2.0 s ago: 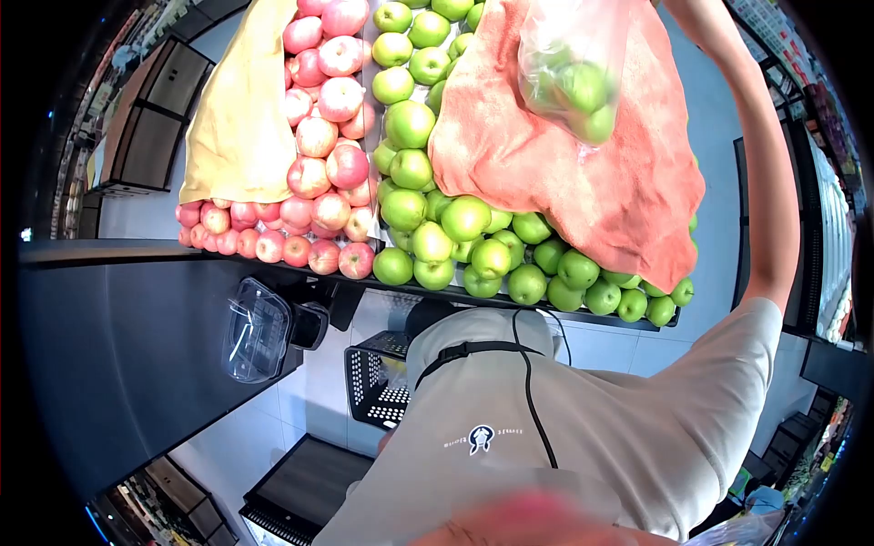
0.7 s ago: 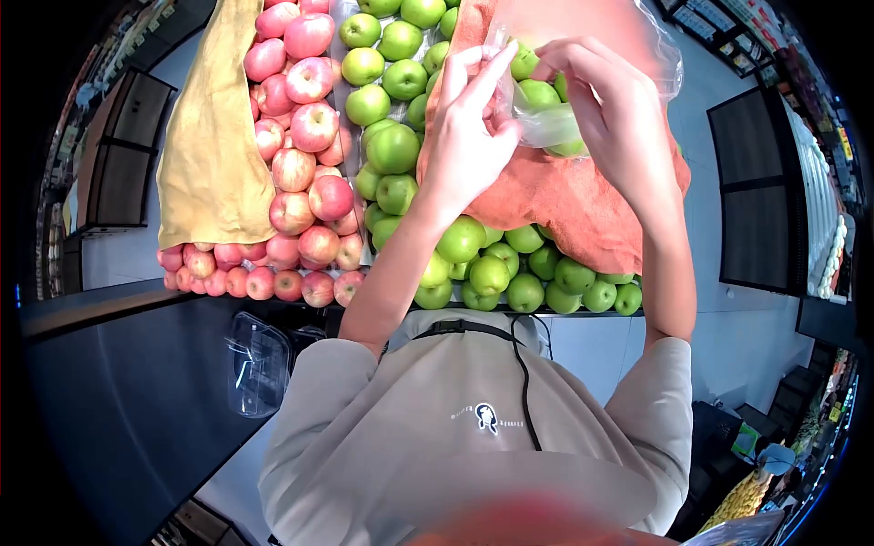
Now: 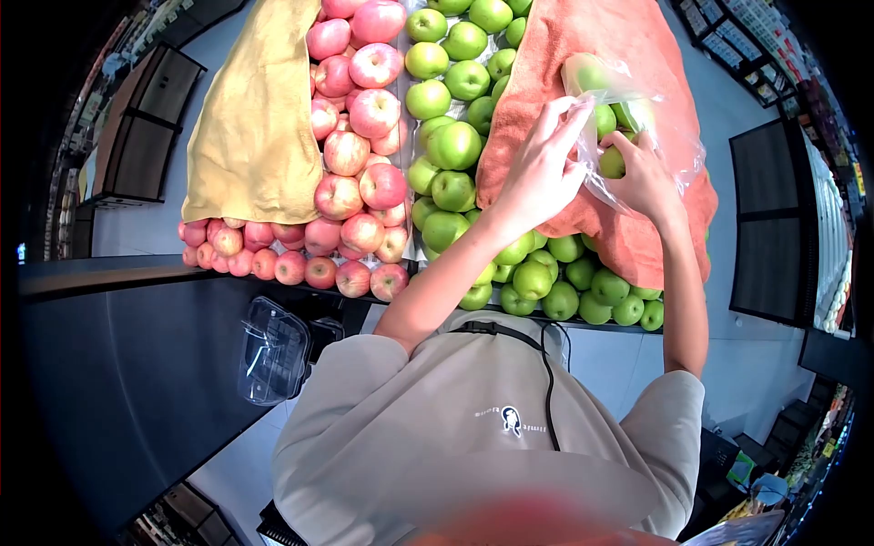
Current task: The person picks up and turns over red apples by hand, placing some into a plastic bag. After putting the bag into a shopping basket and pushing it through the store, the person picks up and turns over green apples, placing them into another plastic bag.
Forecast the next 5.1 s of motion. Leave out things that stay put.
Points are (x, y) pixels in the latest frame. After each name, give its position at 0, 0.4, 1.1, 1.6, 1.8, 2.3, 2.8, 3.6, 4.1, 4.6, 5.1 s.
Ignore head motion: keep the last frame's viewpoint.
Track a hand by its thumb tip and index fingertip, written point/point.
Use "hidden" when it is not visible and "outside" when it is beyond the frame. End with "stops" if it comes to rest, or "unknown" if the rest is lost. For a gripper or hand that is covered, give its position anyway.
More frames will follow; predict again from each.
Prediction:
clear plastic bag: (631, 130) (647, 112) (623, 141) (623, 141) (623, 141) (623, 141) (623, 141) (623, 141) (623, 141) (616, 138) (607, 146)
green apple: (615, 161) (654, 150) (561, 209) (488, 234) (490, 226) (482, 221) (443, 94) (457, 100) stops
left hand: (577, 159)/(594, 104) (650, 151)/(660, 121) (567, 260)/(548, 171) (447, 217)/(481, 192) (480, 249)/(476, 182) (486, 282)/(463, 171) (466, 121)/(429, 71) (428, 141)/(418, 119) (466, 235)/(469, 230) (477, 243)/(481, 239) (480, 249)/(483, 244)
right hand: (602, 176)/(609, 143) (636, 156)/(666, 124) (610, 234)/(593, 172) (475, 269)/(503, 192) (480, 254)/(508, 180) (472, 263)/(495, 187) (590, 206)/(581, 186) (590, 126)/(598, 112) (588, 107)/(591, 97) (582, 111)/(593, 98) (588, 119)/(604, 91)

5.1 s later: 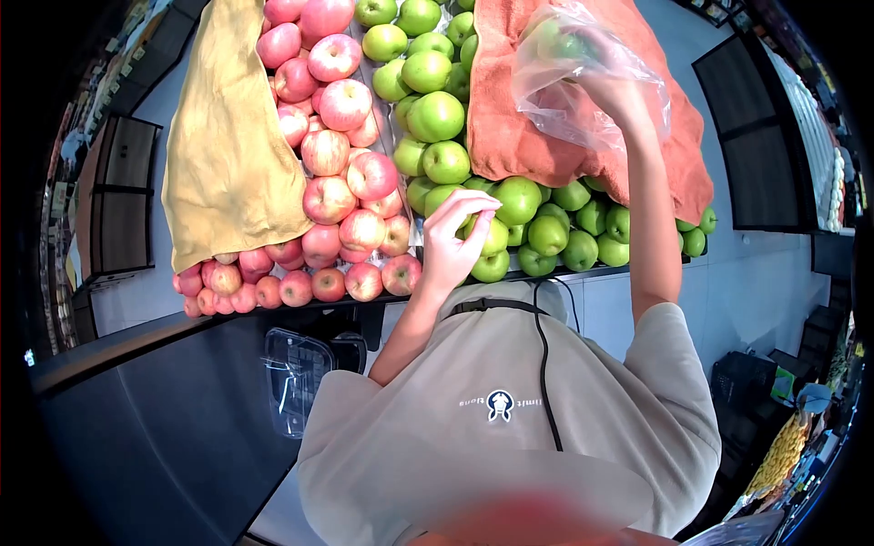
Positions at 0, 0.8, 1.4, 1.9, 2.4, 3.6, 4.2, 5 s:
green apple: (563, 44) (518, 180) (527, 181) (554, 194) (534, 185) (425, 61) (415, 27) (410, 30)
left hand: (490, 211)/(493, 205) (508, 179)/(499, 136) (488, 171)/(511, 134) (553, 245)/(512, 155) (542, 233)/(515, 160) (454, 69)/(417, 37) (428, 25)/(411, 7) (536, 195)/(536, 169)
right hand: (563, 59)/(570, 30) (558, 176)/(551, 170) (520, 214)/(540, 139) (584, 238)/(546, 154) (544, 234)/(559, 133) (551, 138)/(562, 94) (583, 65)/(584, 56) (616, 67)/(620, 51)

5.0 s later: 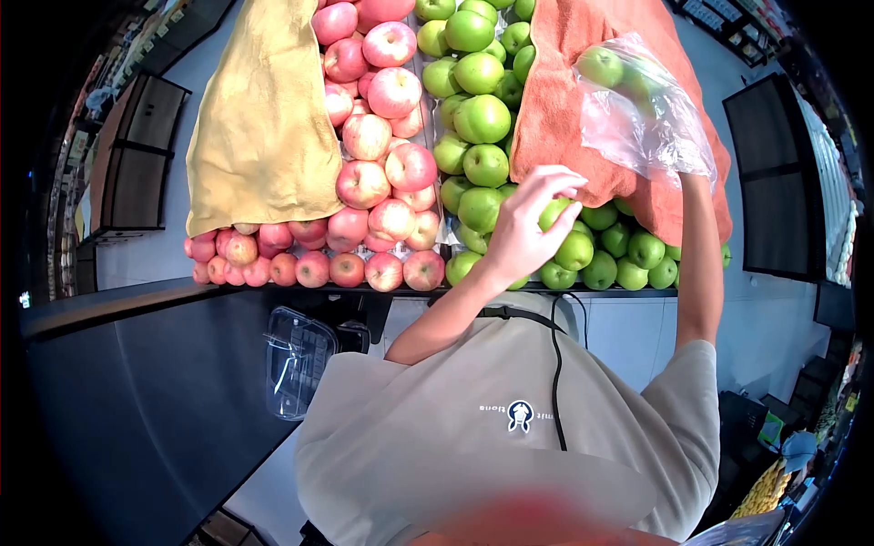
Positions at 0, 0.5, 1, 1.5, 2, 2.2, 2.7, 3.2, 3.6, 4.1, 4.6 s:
green apple: hidden (668, 89) (648, 189) (600, 214) (623, 254) (646, 255) (635, 242) (587, 221) (649, 157) (604, 167) outside
left hand: (576, 210)/(581, 185) (605, 167)/(613, 130) (629, 246)/(618, 145) (565, 230)/(571, 175) (617, 285)/(587, 187) (624, 273)/(601, 193) (579, 204)/(602, 186) (537, 191)/(562, 180) (535, 189)/(548, 195) (583, 231)/(607, 162) outside
right hand: (660, 99)/(665, 83) (644, 92)/(664, 65) (675, 162)/(626, 145) (578, 251)/(634, 166) (598, 259)/(630, 208) (624, 258)/(647, 217) (600, 274)/(643, 199) (559, 259)/(598, 168) (633, 158)/(664, 127) (584, 185)/(625, 143) (644, 157)/(641, 137)

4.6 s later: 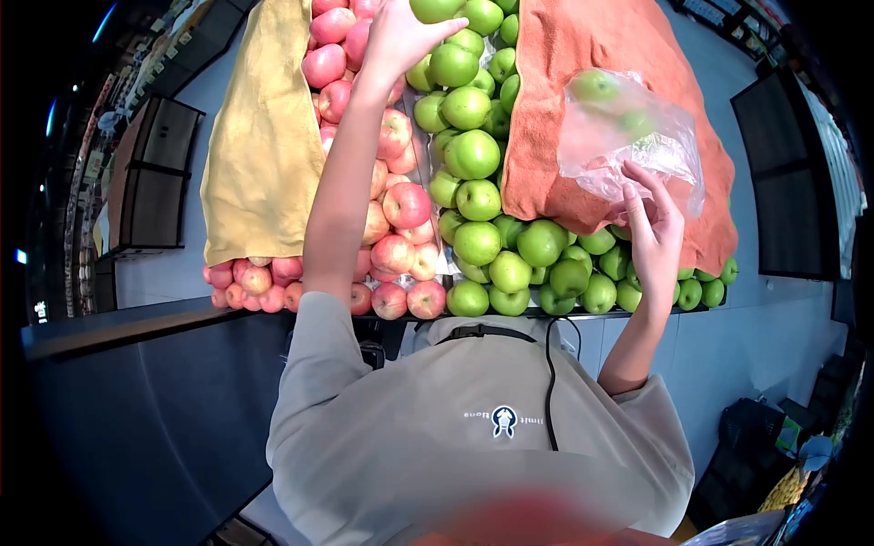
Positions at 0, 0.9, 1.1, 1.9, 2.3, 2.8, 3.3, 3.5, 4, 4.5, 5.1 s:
green apple: (636, 124) hidden hidden (630, 210) (554, 233) (533, 226) (532, 217) (521, 227) (531, 213) (523, 217) (508, 54)
left hand: (453, 25)/outside (447, 16)/outside (437, 11)/outside (617, 257)/(623, 158) (571, 286)/(548, 191) (545, 263)/(526, 189) (534, 264)/(497, 183) (527, 263)/(516, 203) (539, 262)/(498, 182) (508, 248)/(507, 198) (499, 233)/(486, 189)
right hand: (628, 188)/(626, 165) (623, 111)/(621, 91) (627, 108)/(624, 89) (659, 220)/(639, 168) (607, 228)/(566, 187) (522, 275)/(550, 187) (576, 235)/(529, 197) (557, 247)/(538, 185) (569, 204)/(519, 187) (540, 230)/(522, 193) (479, 66)/(518, 36)

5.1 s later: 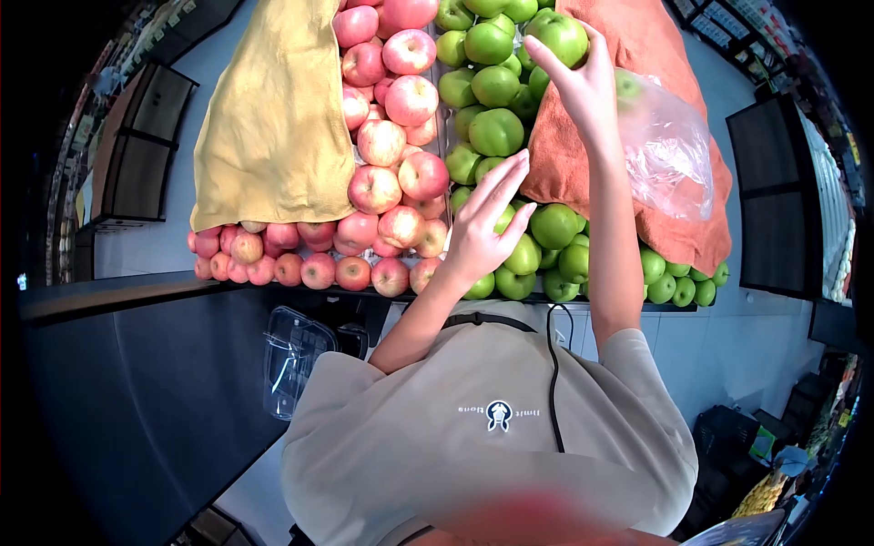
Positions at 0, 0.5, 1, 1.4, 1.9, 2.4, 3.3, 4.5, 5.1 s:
clear plastic bag: (665, 146) (665, 146) (665, 146) (665, 146) (648, 130) (694, 183) (652, 110) (643, 118) (643, 118)
green apple: (556, 40) (520, 9) (524, 23) stops
green apple: (627, 90) (627, 90) (627, 90) (627, 90) (616, 85) (647, 121) (682, 229) (585, 198) (578, 206)
left hand: (528, 207)/(527, 159) (508, 203)/(518, 186) (510, 194)/(518, 182) (540, 211)/(548, 203) (515, 219)/(522, 211) (553, 176)/(563, 150) (583, 28)/(580, 27) (544, 148)/(592, 166) (547, 179)/(593, 181)
right hand: (532, 44)/(564, 25) (513, 9)/(546, 7) (552, 211)/(544, 199) (643, 115)/(643, 89) (611, 86)/(617, 75) (633, 163)/(658, 108) (723, 247)/(698, 189) (560, 242)/(613, 161) (552, 240)/(605, 166)

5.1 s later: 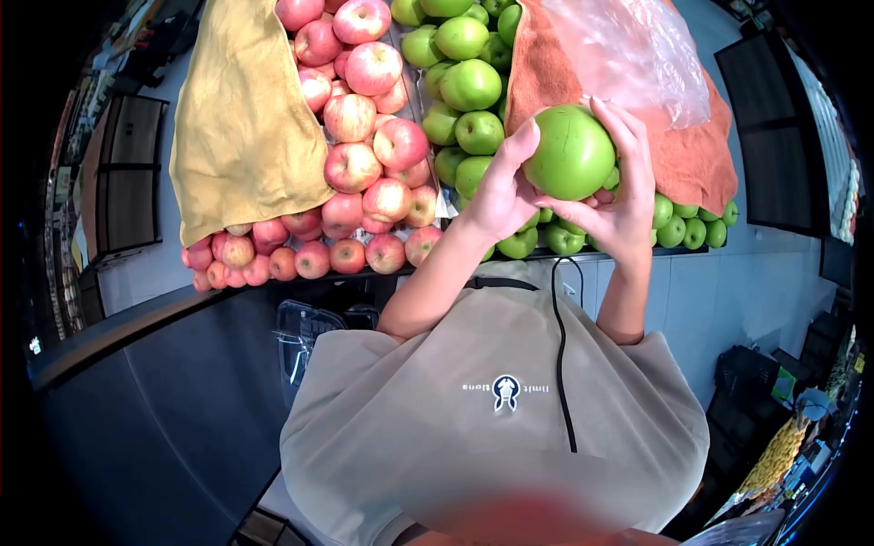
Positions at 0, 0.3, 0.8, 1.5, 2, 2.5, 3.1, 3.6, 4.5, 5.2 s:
clear plastic bag: (631, 55) (631, 55) (631, 55) (631, 55) (631, 55) (631, 55) (614, 40) (545, 200) (500, 375) (509, 391)
green apple: (568, 152) (554, 153) (490, 115) outside outside outside outside outside hidden hidden
black shopping basket with orange handle: hidden hidden hidden hidden hidden hidden hidden (499, 486) (488, 404) (504, 415)
left hand: (526, 126)/(582, 123) (500, 105)/(549, 100) (433, 94)/(481, 77) (382, 142)/(392, 133) (396, 139)/(400, 128) (401, 152)/(404, 139) (592, 182)/(589, 169) (525, 318)/(509, 253) (515, 401)/(504, 408) (519, 420)/(528, 422)
right hand: (544, 193)/(592, 103) (542, 185)/(571, 114) (481, 148)/(479, 66) outside outside outside (684, 92)/(675, 61) (600, 328)/(582, 334) (501, 358)/(491, 357) (551, 414)/(534, 413)

